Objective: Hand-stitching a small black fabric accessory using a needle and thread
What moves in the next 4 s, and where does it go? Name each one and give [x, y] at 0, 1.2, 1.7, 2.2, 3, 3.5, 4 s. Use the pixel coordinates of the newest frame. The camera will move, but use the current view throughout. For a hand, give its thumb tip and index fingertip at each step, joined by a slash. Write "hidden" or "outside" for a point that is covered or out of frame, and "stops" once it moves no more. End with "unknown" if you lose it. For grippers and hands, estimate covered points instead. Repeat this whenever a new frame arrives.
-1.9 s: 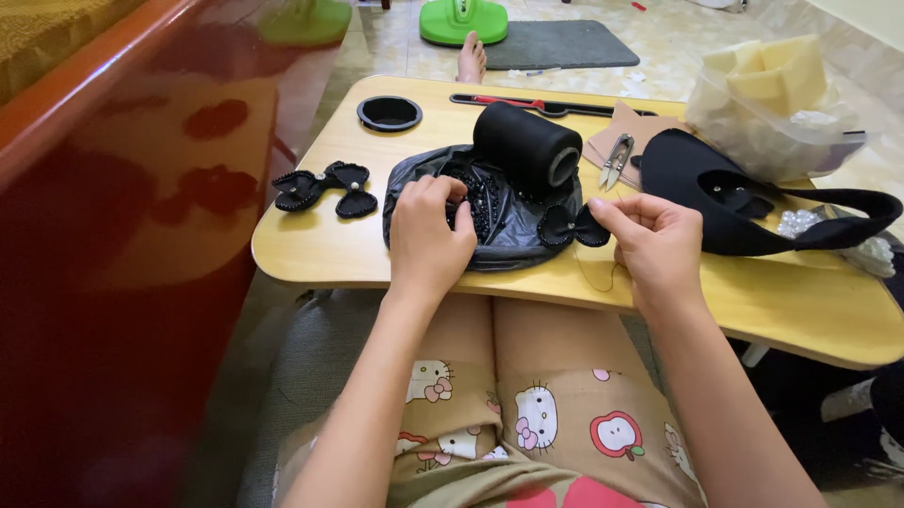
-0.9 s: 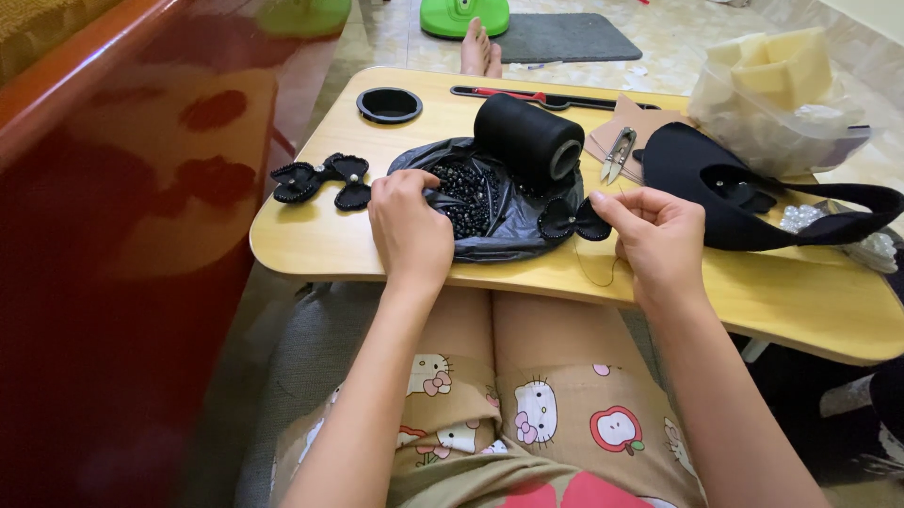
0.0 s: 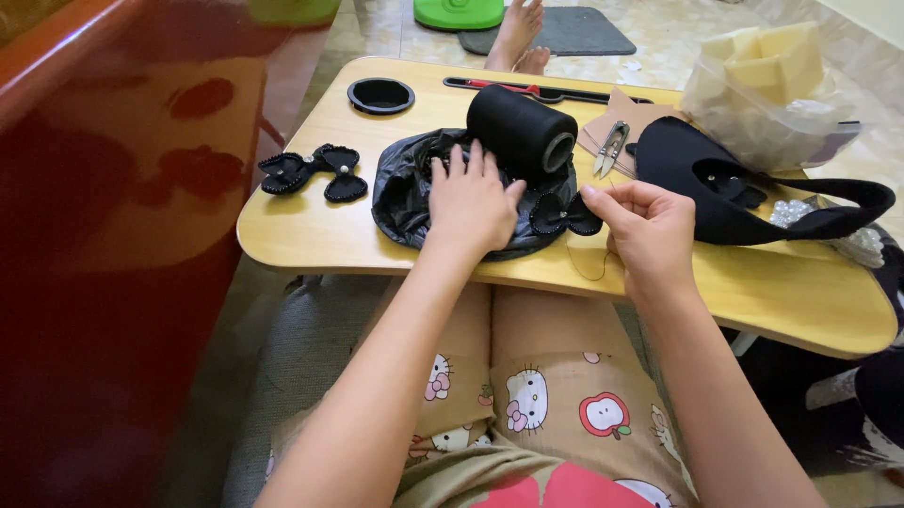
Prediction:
black fabric bow with rhinestone: [564, 216] [566, 204] [485, 221] [474, 226] [422, 230] [471, 253] [472, 240]
sewing needle with black thread: [581, 190] [588, 180] [499, 187] [517, 183] [580, 196] [496, 195] [444, 161]
left hand: [522, 180]/[487, 156] [457, 110]/[467, 112] [430, 174]/[452, 185] [454, 203]/[456, 197] [404, 216]/[407, 217] [473, 219]/[470, 224] [458, 217]/[455, 225]
right hand: [585, 191]/[594, 194] [593, 183]/[599, 188] [506, 192]/[513, 200] [522, 181]/[522, 189] [598, 182]/[585, 209] [514, 195]/[513, 182] [451, 168]/[449, 168]

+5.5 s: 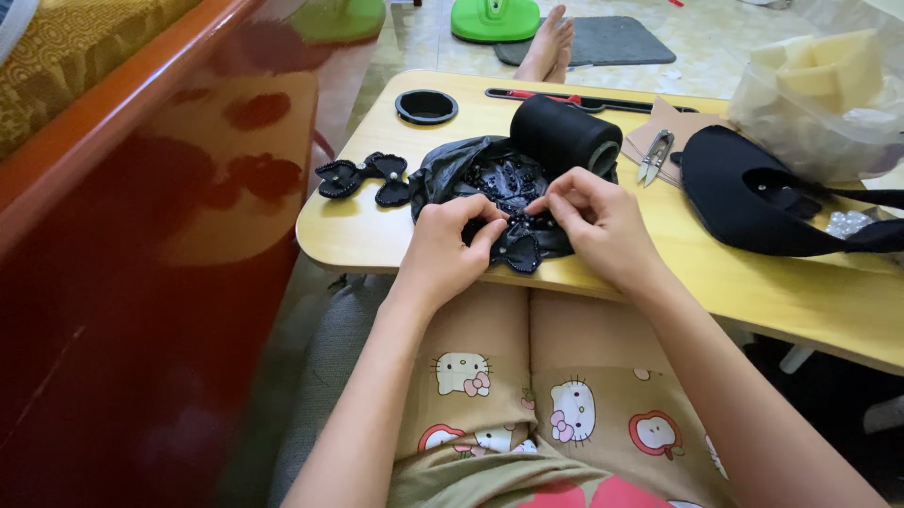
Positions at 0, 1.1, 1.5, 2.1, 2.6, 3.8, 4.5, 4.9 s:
black fabric bow with rhinestone: [511, 246] [550, 223] [552, 233] [558, 273] [507, 243] [489, 232] [481, 228] [444, 188]
sewing needle with black thread: [540, 199] [569, 172] [568, 172] [569, 172] [556, 195] [499, 176] [589, 171] [597, 179]
left hand: [498, 227]/[502, 229] [539, 196]/[532, 204] [540, 203]/[534, 211] [554, 243]/[545, 250] [498, 219]/[493, 229] [471, 205]/[473, 215] [464, 202]/[466, 211] [426, 167]/[428, 176]
right hand: [556, 200]/[544, 202] [578, 185]/[567, 186] [576, 186]/[562, 188] [577, 186]/[565, 186] [568, 195]/[560, 198] [509, 183]/[499, 184] [596, 173]/[592, 170] [605, 195]/[599, 199]

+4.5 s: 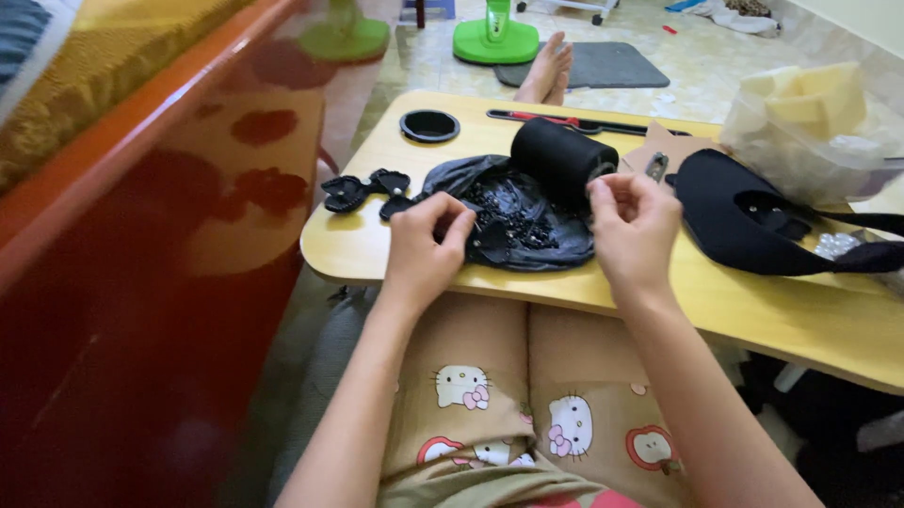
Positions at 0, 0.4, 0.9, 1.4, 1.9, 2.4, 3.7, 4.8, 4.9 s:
black fabric bow with rhinestone: [483, 240] [447, 200] [426, 192] [442, 195] stops
sewing needle with black thread: [590, 186] [599, 194] [557, 216] [567, 227] [556, 224] [553, 230] [556, 160] [535, 144] [536, 146]
left hand: [470, 215]/[471, 223] [432, 181]/[434, 189] [429, 181]/[422, 173] [532, 215]/[529, 211] [517, 236]/[533, 243] [512, 230]/[524, 245] [535, 154]/[531, 149] [524, 156]/[522, 154] [528, 166]/[526, 158]
right hand: [597, 189]/[593, 186] [606, 210]/[600, 214] [566, 236]/[562, 231] [583, 244]/[579, 237] [577, 236]/[570, 230] [572, 241]/[567, 237] [564, 167]/[564, 159] [548, 146]/[542, 146] [549, 146]/[544, 147]

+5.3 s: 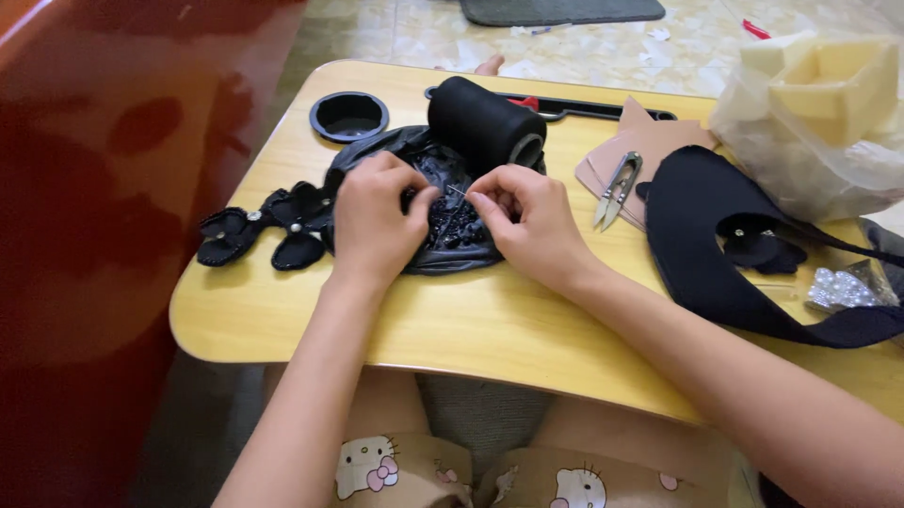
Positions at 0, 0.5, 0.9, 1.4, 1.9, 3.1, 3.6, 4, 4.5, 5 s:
sewing needle with black thread: [458, 190] [465, 203] [444, 232] [446, 235] [447, 236] [435, 227] [440, 243] [442, 245] [439, 245] [441, 225]
left hand: [431, 196]/[424, 194] [408, 205]/[411, 192] [401, 216]/[417, 228] [402, 218]/[418, 238] [400, 219]/[418, 238] [406, 219]/[410, 216] stops
right hand: [474, 198]/[468, 198] [482, 214]/[477, 210] [464, 234]/[456, 235] [467, 240]/[459, 242] [468, 241]/[460, 241] [462, 236]/[454, 232] [463, 246]/[456, 246] [466, 248]/[458, 251] [459, 250]/[450, 245] [476, 234]/[436, 222]

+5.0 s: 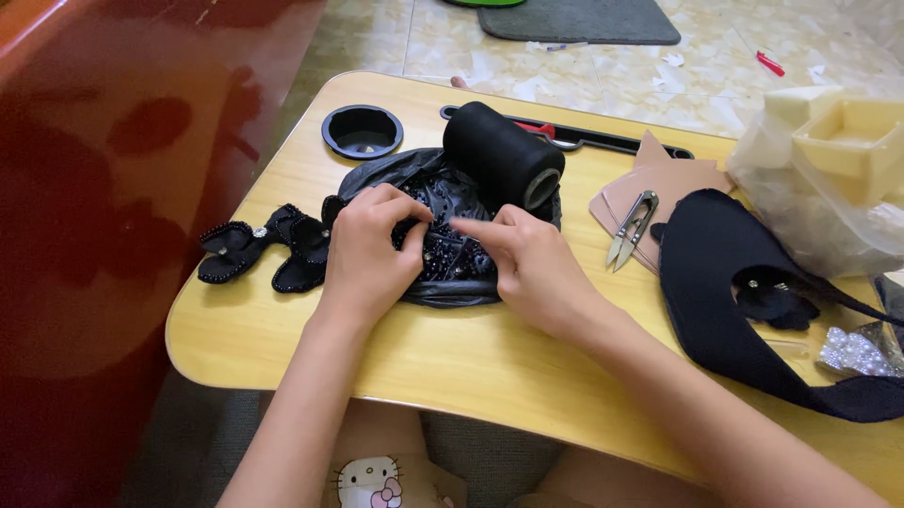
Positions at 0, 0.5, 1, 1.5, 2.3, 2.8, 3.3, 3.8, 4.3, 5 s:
sewing needle with black thread: [459, 234] [450, 240] [473, 253] [477, 265] [473, 262] [473, 263] [473, 261] [484, 257] [490, 258] [488, 263]
right hand: [494, 245]/[454, 231] [478, 251]/[470, 249] [499, 261]/[489, 260] [498, 270]/[492, 269] [491, 264]/[487, 266] [492, 265]/[490, 270] [488, 263]/[469, 259] [505, 257]/[501, 259] [510, 258]/[508, 260] [504, 260]/[487, 266]

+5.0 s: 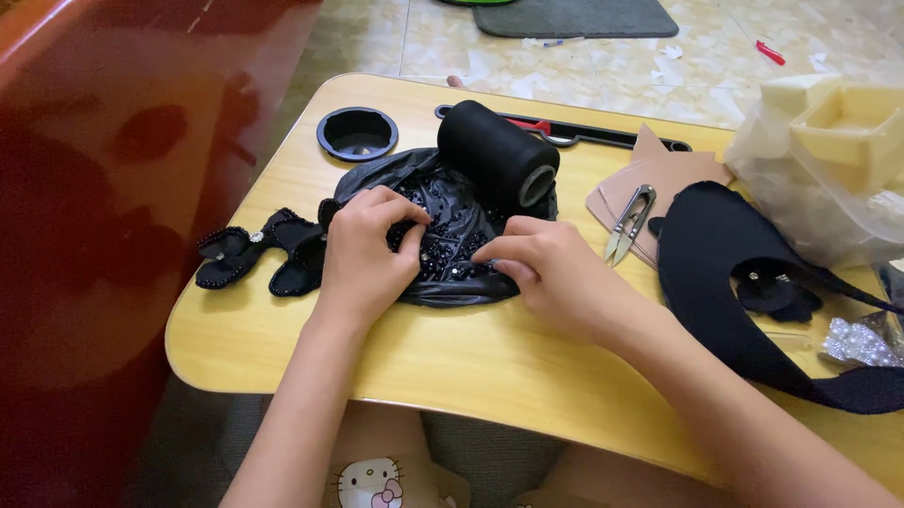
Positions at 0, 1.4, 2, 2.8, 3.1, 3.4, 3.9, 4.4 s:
sewing needle with black thread: [483, 262] [467, 269] [465, 260] [465, 261] [464, 260] [466, 261] [463, 264] [485, 229]
left hand: [419, 230]/[428, 226] [419, 230]/[426, 227] [419, 230]/[428, 227] [417, 230]/[426, 227] [419, 229]/[426, 227] [417, 230]/[426, 228] [419, 228]/[426, 226] [427, 194]/[428, 197]
right hand: [499, 259]/[483, 265] [483, 269]/[465, 272] [481, 262]/[479, 267] [483, 261]/[479, 267] [481, 262]/[477, 265] [477, 261]/[467, 262] [475, 258]/[465, 267] [493, 231]/[483, 218]

